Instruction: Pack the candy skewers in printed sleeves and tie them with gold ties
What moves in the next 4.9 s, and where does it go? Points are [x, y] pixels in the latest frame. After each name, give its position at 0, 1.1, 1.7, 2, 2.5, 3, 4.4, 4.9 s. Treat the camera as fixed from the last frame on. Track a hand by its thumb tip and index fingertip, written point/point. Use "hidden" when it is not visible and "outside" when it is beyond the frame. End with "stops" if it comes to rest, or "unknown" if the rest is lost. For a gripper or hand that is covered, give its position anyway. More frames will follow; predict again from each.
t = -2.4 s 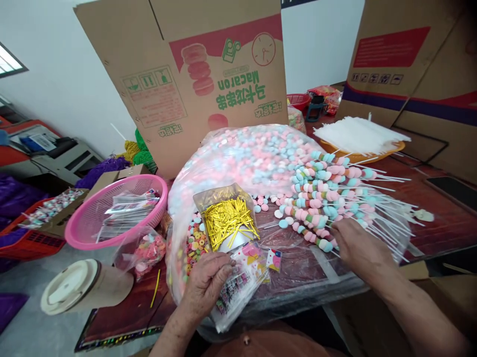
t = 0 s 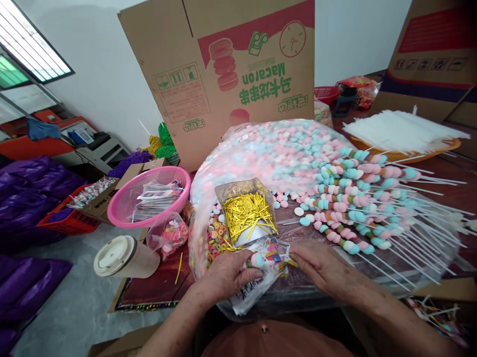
pastel candy skewer: [250, 262] [233, 289] [225, 285] [222, 284] [216, 281] [224, 285] [228, 303] [226, 304]
clear printed sleeve: [257, 261] [237, 286] [247, 303] [215, 279] [221, 282] [228, 286] [232, 304] [229, 305]
gold twist tie: hidden hidden hidden hidden [232, 223] [250, 240] [224, 263] [238, 262]
left hand: [261, 272]/[256, 270] [250, 273]/[256, 287] [244, 291]/[249, 286] [217, 268]/[221, 265] [224, 250]/[227, 254] [233, 252]/[236, 253] [236, 273]/[243, 274] [234, 268]/[235, 257]
right hand: [293, 258]/[291, 266] [268, 250]/[263, 246] [250, 280]/[259, 298] [235, 226]/[236, 234] [239, 220]/[237, 222] [252, 247]/[255, 255] [236, 271]/[236, 276] [235, 268]/[241, 279]

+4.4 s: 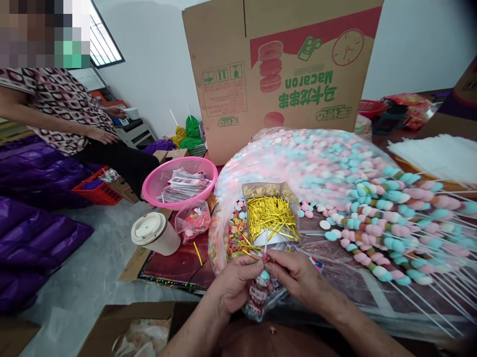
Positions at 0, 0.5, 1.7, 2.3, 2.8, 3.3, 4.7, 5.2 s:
pastel candy skewer: [259, 292] [256, 293] [244, 282] [258, 296] hidden hidden hidden hidden
clear printed sleeve: [258, 295] [255, 296] [244, 283] [258, 299] hidden hidden hidden hidden
gold twist tie: [252, 255] [265, 257] hidden [261, 260] hidden hidden hidden hidden
clear printed sleeve: hidden hidden hidden hidden hidden [285, 270] [295, 256] [282, 260]
left hand: [266, 267]/[269, 269] [264, 261]/[261, 252] [204, 220]/[245, 221] [261, 257]/[270, 263] [317, 284]/[316, 281] [314, 254]/[310, 253] [298, 252]/[290, 265] [278, 246]/[284, 243]
right hand: [264, 265]/[261, 270] [262, 262]/[267, 274] [272, 269]/[272, 282] [265, 265]/[268, 281] [334, 283]/[327, 286] [465, 331]/[463, 348] [347, 233]/[354, 252] [411, 249]/[399, 245]

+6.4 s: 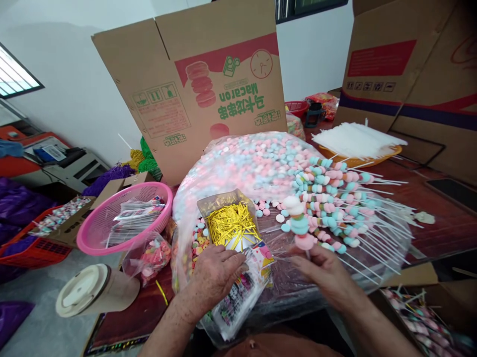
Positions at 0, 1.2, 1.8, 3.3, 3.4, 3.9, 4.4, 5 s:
pastel candy skewer: [299, 223] [272, 261] [220, 247] [238, 279] [234, 281] hidden hidden hidden
clear printed sleeve: [240, 281] [240, 271] [218, 248] [242, 274] [237, 275] [239, 276] [234, 277] [237, 280]
left hand: [244, 266]/[244, 261] [240, 255]/[238, 246] [222, 226]/[227, 236] [248, 277]/[246, 278] [242, 271]/[244, 277] [238, 272]/[235, 273] [236, 265]/[241, 290] [250, 280]/[243, 309]
right hand: [293, 258]/[289, 255] [305, 269]/[293, 271] [251, 273]/[252, 288] unknown

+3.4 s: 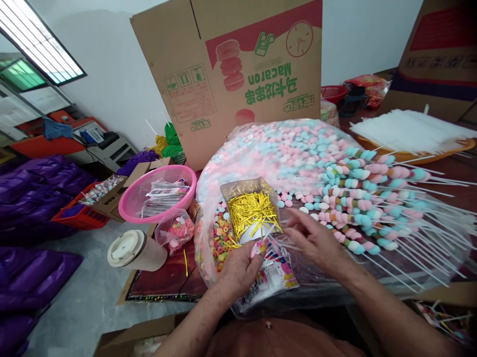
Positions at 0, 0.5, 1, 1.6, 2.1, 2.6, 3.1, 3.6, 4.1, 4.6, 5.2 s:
pastel candy skewer: [253, 260] hidden hidden hidden hidden hidden hidden hidden [226, 278] [227, 273] [227, 267]
clear printed sleeve: [256, 255] [259, 256] [255, 255] [258, 258] [263, 290] [231, 259] [225, 265] [226, 277] [226, 279] [225, 269] [227, 269]
gold twist tie: hidden hidden hidden hidden hidden hidden hidden hidden [257, 230] [248, 236] [252, 230]
left hand: [263, 252]/[262, 257] [257, 252]/[253, 253] [258, 245]/[260, 268] [271, 260]/[262, 284] [262, 284]/[262, 285] [234, 254]/[236, 256] [232, 244]/[230, 246] [233, 249]/[231, 251] [232, 249]/[232, 250] [232, 246]/[233, 245] [235, 239]/[236, 239]
right hand: [281, 235]/[277, 240] [264, 250]/[262, 248] [272, 237]/[275, 240] [272, 249]/[265, 249] [272, 288]/[272, 295] [260, 222]/[262, 228] [261, 215]/[263, 221] [257, 226]/[258, 230] [261, 217]/[264, 224] [255, 232]/[255, 238] [251, 238]/[256, 244]

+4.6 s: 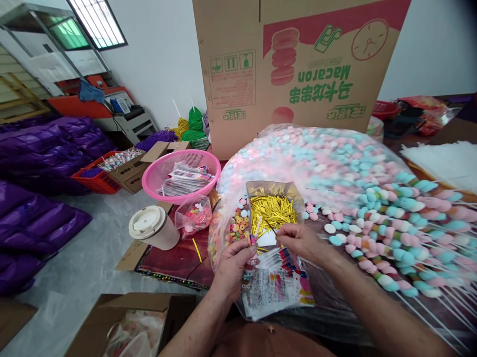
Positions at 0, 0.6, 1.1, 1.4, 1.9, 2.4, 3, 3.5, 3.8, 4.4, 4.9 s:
pastel candy skewer: [249, 272] [251, 267] [260, 275] [266, 281] [267, 283] [269, 284] [267, 240] [270, 259] [265, 232] [394, 270] hidden
clear printed sleeve: [248, 268] [251, 269] [264, 277] [265, 284] [267, 286] [268, 287] [267, 240] [272, 257] [265, 230] [394, 270] hidden
gold twist tie: [271, 239] [284, 235] [267, 250] [259, 249] [269, 252] [277, 250] hidden hidden hidden [381, 308] hidden
left hand: [259, 246]/[257, 244] [264, 240]/[263, 239] [269, 254]/[273, 256] [275, 258]/[275, 260] [272, 250]/[263, 244] [282, 256]/[280, 255] [226, 232]/[269, 259] unknown
right hand: [280, 236]/[279, 243] [282, 243]/[285, 250] [270, 251]/[275, 261] [274, 260]/[267, 255] [270, 253]/[278, 268] [281, 259]/[276, 266] [271, 256]/[274, 274] [277, 254]/[278, 269] [265, 263]/[271, 282] [419, 265]/[391, 245] [380, 300]/[365, 288]

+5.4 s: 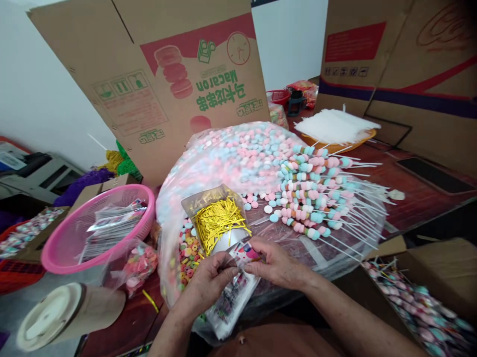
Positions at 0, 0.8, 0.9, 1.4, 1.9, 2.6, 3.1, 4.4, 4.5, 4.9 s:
pastel candy skewer: [300, 227] [299, 228] [301, 229] [270, 260] [221, 258] [214, 258] [217, 257] [198, 262] [199, 262] [200, 257]
clear printed sleeve: [236, 271] [234, 274] [233, 278] [229, 279] [202, 243] [179, 248] [193, 248] [194, 258] [196, 259] [199, 256]
left hand: [238, 268]/[237, 273] [224, 268]/[233, 262] [222, 269]/[231, 261] [230, 269]/[238, 263] [215, 229]/[220, 232] [171, 232]/[182, 239] [191, 232]/[210, 235] [178, 236]/[188, 247] [178, 236]/[190, 247] [198, 241]/[212, 245]
right hand: [244, 268]/[246, 270] [332, 222]/[329, 222] [327, 224]/[318, 222] [310, 254]/[292, 253] [249, 277]/[243, 287] [251, 274]/[240, 275] [251, 273]/[240, 274] [244, 277]/[241, 282] [245, 274]/[239, 273] [238, 265]/[240, 277]

